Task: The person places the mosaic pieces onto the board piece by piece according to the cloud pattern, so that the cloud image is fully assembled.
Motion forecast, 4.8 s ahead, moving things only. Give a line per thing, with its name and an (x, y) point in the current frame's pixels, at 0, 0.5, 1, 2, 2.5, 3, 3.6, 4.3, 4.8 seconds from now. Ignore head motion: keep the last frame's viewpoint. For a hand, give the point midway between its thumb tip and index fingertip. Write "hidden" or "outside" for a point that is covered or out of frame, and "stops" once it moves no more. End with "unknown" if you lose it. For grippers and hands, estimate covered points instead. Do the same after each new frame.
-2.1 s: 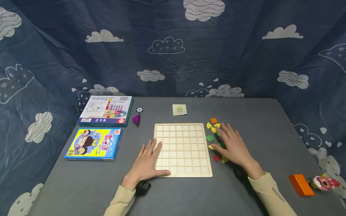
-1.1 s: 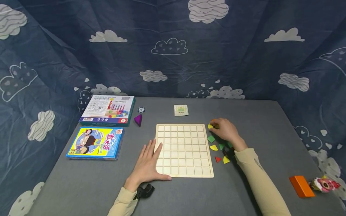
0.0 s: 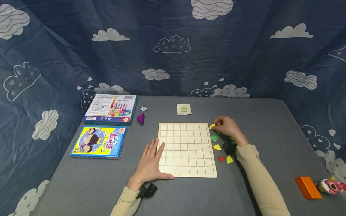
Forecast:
yellow quarter-circle mosaic piece: (212, 126) (213, 126) (206, 128) (180, 131) (177, 133) stops
right hand: (218, 126) (219, 127) (212, 128) (186, 129) (182, 131) (183, 132) (183, 132) (205, 123) (221, 118)

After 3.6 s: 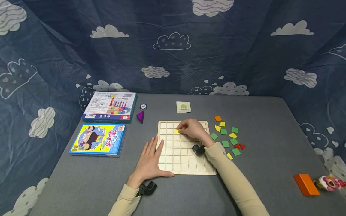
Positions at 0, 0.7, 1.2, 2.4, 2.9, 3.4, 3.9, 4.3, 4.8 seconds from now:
orange square mosaic piece: (218, 118) hidden hidden (219, 118) (214, 118) (197, 124) (185, 130) stops
right hand: (183, 130) (205, 121) (221, 116) (223, 118) (219, 118) (201, 125) (191, 128) stops

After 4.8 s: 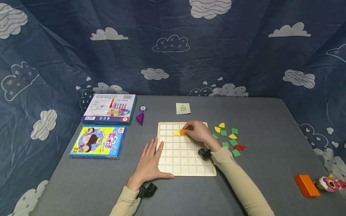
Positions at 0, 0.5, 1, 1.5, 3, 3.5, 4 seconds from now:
yellow quarter-circle mosaic piece: (222, 125) (222, 125) (222, 125) (222, 125) (224, 124) (225, 125) (214, 126)
right hand: (188, 130) (188, 131) (189, 131) (201, 127) (228, 126) (229, 125) (219, 127)

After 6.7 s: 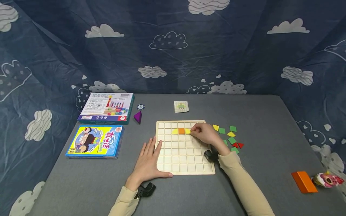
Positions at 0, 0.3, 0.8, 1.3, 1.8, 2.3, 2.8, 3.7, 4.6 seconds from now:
yellow quarter-circle mosaic piece: (216, 128) (216, 128) (216, 127) (216, 127) (215, 126) (208, 122) (188, 129) (169, 137) (168, 137)
right hand: (196, 132) (205, 130) (220, 126) (220, 127) (219, 127) (210, 122) (192, 127) (174, 135) (174, 136)

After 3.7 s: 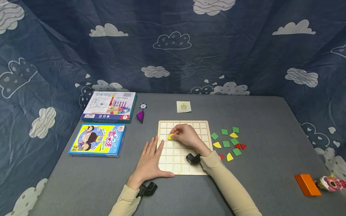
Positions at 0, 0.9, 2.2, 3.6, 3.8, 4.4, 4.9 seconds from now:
right hand: (176, 135) (176, 136) (176, 136) (215, 129) (218, 133) stops

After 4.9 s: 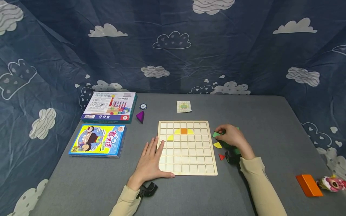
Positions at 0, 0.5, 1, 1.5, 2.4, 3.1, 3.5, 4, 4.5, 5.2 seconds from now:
green square mosaic piece: (216, 134) (216, 134) (215, 133) (199, 136) (179, 138) stops
right hand: (219, 134) (220, 134) (220, 133) (204, 135) (185, 137) (184, 135) (183, 135) (184, 136) (186, 137) (218, 129)

